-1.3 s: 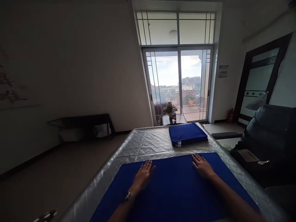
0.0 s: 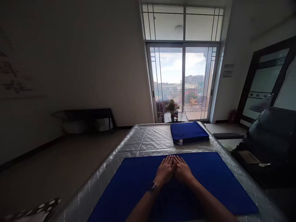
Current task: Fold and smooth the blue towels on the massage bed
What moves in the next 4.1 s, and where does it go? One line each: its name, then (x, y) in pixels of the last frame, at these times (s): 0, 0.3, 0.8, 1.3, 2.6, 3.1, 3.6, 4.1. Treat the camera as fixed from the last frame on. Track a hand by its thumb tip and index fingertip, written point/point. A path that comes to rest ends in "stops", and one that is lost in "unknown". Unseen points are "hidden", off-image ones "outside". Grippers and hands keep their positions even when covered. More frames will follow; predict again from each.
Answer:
left hand: (177, 165)/(174, 158) (156, 164)/(153, 158) (130, 166)/(127, 161) (164, 162)/(162, 156) (131, 166)/(126, 161) (173, 163)/(172, 156) (137, 166)/(138, 160) (129, 166)/(128, 160)
right hand: (173, 168)/(171, 159) (191, 162)/(192, 155) (211, 163)/(212, 158) (184, 162)/(182, 156) (193, 160)/(192, 153) (171, 165)/(171, 157) (197, 161)/(197, 154) (210, 160)/(210, 153)

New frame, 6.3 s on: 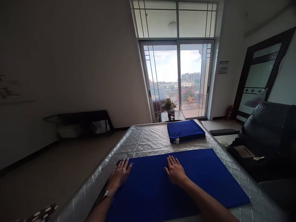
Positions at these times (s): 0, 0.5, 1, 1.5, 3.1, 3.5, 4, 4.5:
left hand: (129, 166)/(127, 161) (171, 167)/(170, 159) (120, 182)/(123, 173) (139, 174)/(135, 166) unknown
right hand: (165, 167)/(167, 158) (169, 168)/(169, 159) (209, 163)/(209, 156) (181, 168)/(180, 159) (190, 180)/(188, 169) (175, 189)/(175, 174) (222, 186)/(221, 173) (196, 173)/(196, 163)

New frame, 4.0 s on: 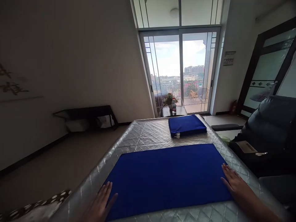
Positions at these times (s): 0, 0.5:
left hand: (113, 200)/(116, 187) (142, 174)/(142, 163)
right hand: (221, 180)/(221, 167) (196, 167)/(196, 158)

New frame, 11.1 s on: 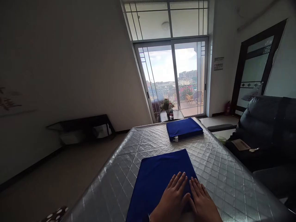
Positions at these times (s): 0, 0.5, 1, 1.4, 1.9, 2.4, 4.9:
left hand: (188, 196)/(191, 179) (146, 205)/(142, 189) (147, 207)/(140, 191) (178, 178)/(177, 165) (158, 177)/(154, 167) (149, 180)/(145, 170) unknown
right hand: (186, 198)/(189, 183) (187, 198)/(188, 183) (180, 174)/(182, 163) (181, 171)/(185, 161) (182, 170)/(184, 161) (179, 161)/(181, 153) (179, 158)/(183, 151)

